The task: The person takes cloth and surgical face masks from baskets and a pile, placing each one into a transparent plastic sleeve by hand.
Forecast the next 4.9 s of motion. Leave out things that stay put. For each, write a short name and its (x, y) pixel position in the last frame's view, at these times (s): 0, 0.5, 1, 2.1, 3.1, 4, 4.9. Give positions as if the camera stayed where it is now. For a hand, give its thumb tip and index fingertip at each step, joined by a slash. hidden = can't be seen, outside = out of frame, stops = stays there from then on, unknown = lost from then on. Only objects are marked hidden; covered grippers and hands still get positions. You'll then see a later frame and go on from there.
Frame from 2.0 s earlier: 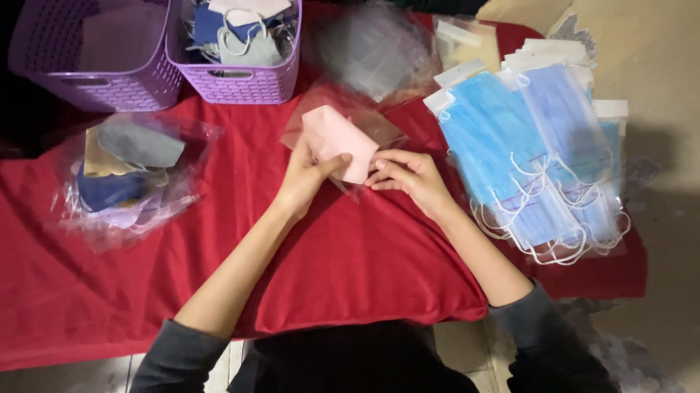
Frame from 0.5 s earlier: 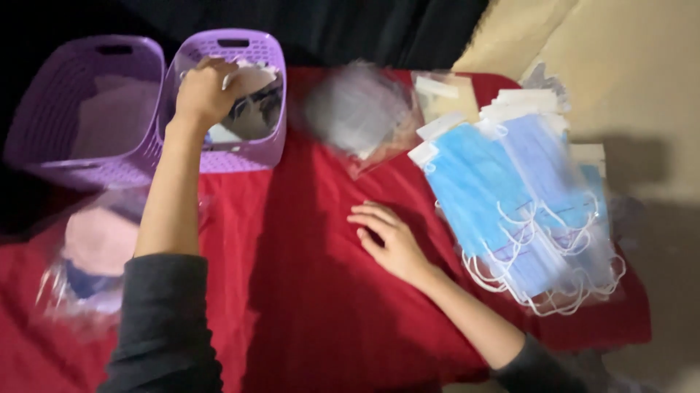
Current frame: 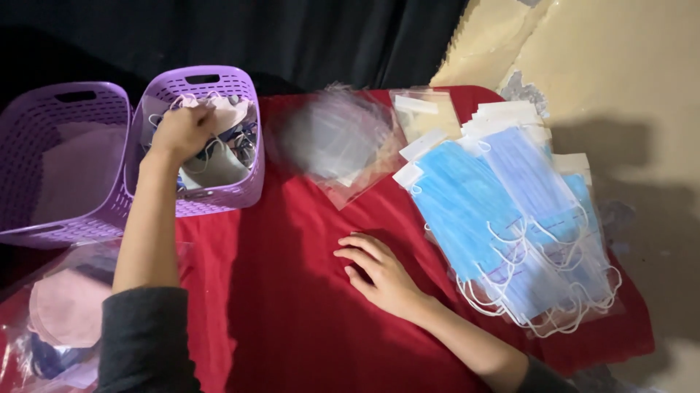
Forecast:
pale pink cloth mask: (224, 114) (190, 82) (358, 271) (349, 260) (349, 280) stops
clear plastic sleeve: hidden hidden hidden (338, 143) (336, 268) (347, 255) (306, 280)
left hand: (215, 118)/(214, 115) (169, 94)/(175, 79) (351, 273)/(359, 254) (320, 142)/(324, 128) (310, 262)/(302, 234) (317, 275)/(307, 241) (313, 273)/(325, 247)
right hand: (347, 267)/(336, 253) (346, 271)/(334, 257) (363, 242)/(352, 235) (361, 245)/(358, 226) (389, 237)/(377, 220) (390, 231)/(387, 223) (341, 303)/(321, 298)

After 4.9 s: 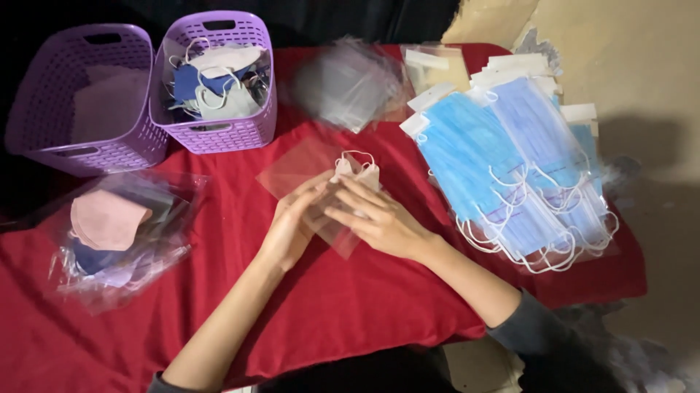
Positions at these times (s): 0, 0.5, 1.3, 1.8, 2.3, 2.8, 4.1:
pale pink cloth mask: (357, 182) (357, 182) (351, 197) (351, 197) (349, 197) (345, 198) (331, 199)
clear plastic sleeve: (315, 194) (261, 160) (260, 162) (263, 164) stops
left hand: (322, 183)/(334, 169) (243, 151)/(253, 139) (241, 155)/(250, 142) (245, 157)/(255, 145) stops
right hand: (347, 220)/(329, 212) (372, 179)/(370, 155) (360, 198)/(359, 182) (365, 193)/(362, 180) (379, 175)/(371, 166) (372, 188)/(374, 177) (356, 203)/(359, 177)

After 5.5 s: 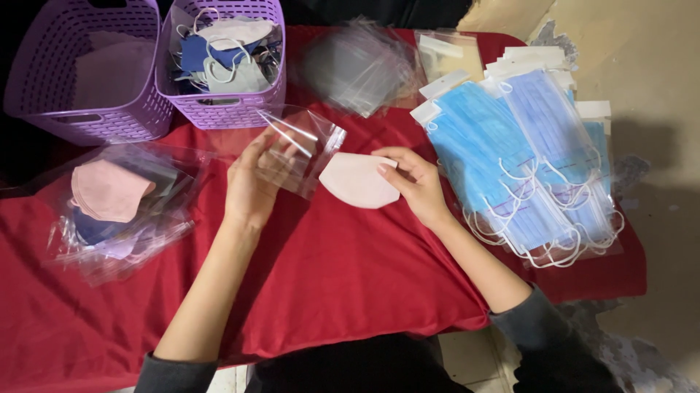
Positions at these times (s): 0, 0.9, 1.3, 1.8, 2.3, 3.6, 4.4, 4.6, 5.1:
pale pink cloth mask: (360, 180) (363, 175) (345, 171) (332, 165) (220, 119) (104, 188) stops
clear plastic sleeve: (280, 147) (327, 163) (321, 156) (335, 162) (230, 127) (112, 190) stops
pale pink cloth mask: (236, 33) (236, 33) (236, 33) (236, 33) (236, 33) (253, 28) outside (312, 73) (346, 188)
left hand: (263, 138)/(274, 127) (338, 174)/(335, 148) (333, 169)/(327, 141) (354, 184)/(355, 176) (236, 135)/(196, 113) (251, 45)/(243, 27) outside (287, 85)/(299, 70) (335, 220)/(334, 202)
right hand: (379, 166)/(377, 151) (383, 167)/(385, 150) (373, 174)/(374, 165) (367, 187)/(364, 182) (369, 178)/(361, 170) (362, 194)/(353, 179) (363, 194)/(353, 178) (365, 188)/(359, 171) (383, 172)/(378, 157)

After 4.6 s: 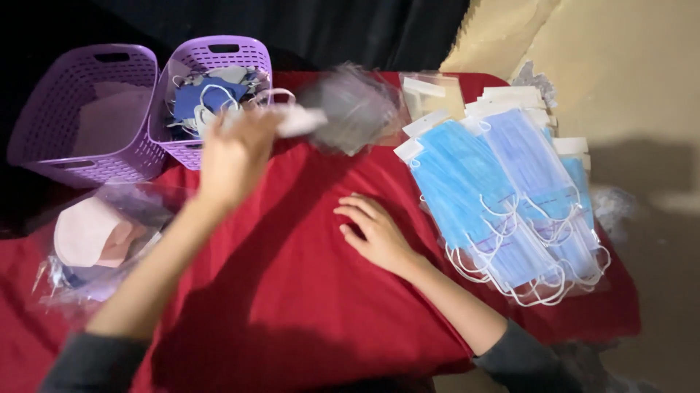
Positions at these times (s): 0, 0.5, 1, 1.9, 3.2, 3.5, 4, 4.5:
pale pink cloth mask: (287, 120) (321, 227) (315, 230) stops
clear plastic sleeve: hidden hidden hidden (354, 111) (325, 231) (322, 229) (322, 227) (316, 226)
left hand: (264, 131)/(274, 117) (310, 259)/(311, 241) (278, 220)/(283, 200) (281, 223)/(281, 203) (304, 223)/(305, 213) (300, 218)/(303, 216) (299, 220)/(301, 214) (303, 221)/(301, 208)
right hand: (342, 226)/(336, 210) (361, 210)/(357, 195) (362, 163)/(359, 157) (366, 129)/(371, 128) (350, 218)/(354, 185) (349, 216)/(354, 185) (349, 216)/(354, 187) (352, 213)/(353, 201)

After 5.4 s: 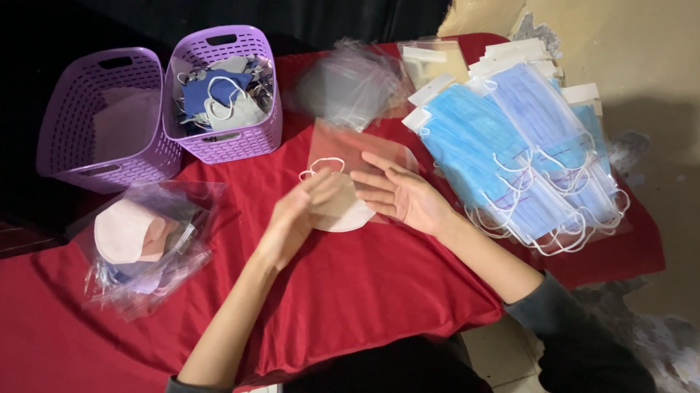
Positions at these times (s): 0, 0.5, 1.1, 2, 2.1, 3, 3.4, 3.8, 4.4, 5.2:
pale pink cloth mask: (339, 205) (339, 205) (330, 209) (356, 220) (357, 216) (388, 187) (383, 185) (380, 190) (368, 197) (376, 184)
clear plastic sleeve: (359, 172) (303, 174) (257, 161) (263, 166) (264, 166) (283, 175) (300, 187) (317, 181) (332, 184) (334, 178)
left hand: (307, 191)/(328, 167) (293, 172)/(305, 167) (242, 162)/(256, 148) (250, 163)/(265, 153) (250, 164)/(265, 154) (269, 169)/(284, 158) (295, 178)/(309, 166) (305, 185)/(309, 160) (334, 205)/(333, 179) (333, 204)/(333, 176)
right hand: (389, 171)/(365, 156) (378, 179)/(358, 172) (358, 212)/(345, 202) (367, 212)/(356, 189) (370, 207)/(358, 190) (387, 174)/(375, 155) (386, 173)/(379, 162) (382, 176)/(376, 170) (380, 186)/(372, 178) (386, 173)/(381, 169)

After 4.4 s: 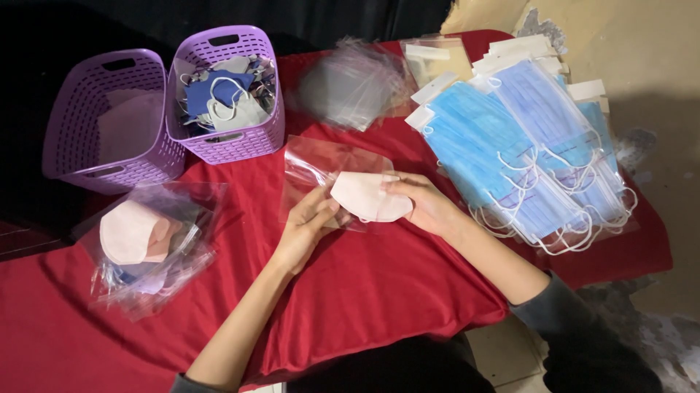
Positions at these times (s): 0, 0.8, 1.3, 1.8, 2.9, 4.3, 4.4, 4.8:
pale pink cloth mask: (371, 196) (379, 183) (366, 194) (353, 190) (341, 195) (306, 181) (275, 167) (118, 219)
clear plastic sleeve: (335, 183) (336, 178) (338, 183) (324, 179) (335, 182) (318, 183) (287, 170) (122, 225)
left hand: (336, 204)/(335, 179) (336, 204)/(335, 176) (351, 210)/(348, 187) (333, 199)/(331, 185) (340, 201)/(333, 180) (307, 188)/(289, 172) (270, 168)/(255, 157) (102, 220)/(65, 210)
right hand: (382, 185)/(374, 177) (389, 173)/(383, 168) (374, 188)/(368, 182) (373, 190)/(369, 177) (376, 197)/(371, 180) (371, 192)/(364, 190) (371, 194)/(363, 191) (369, 201)/(358, 196)

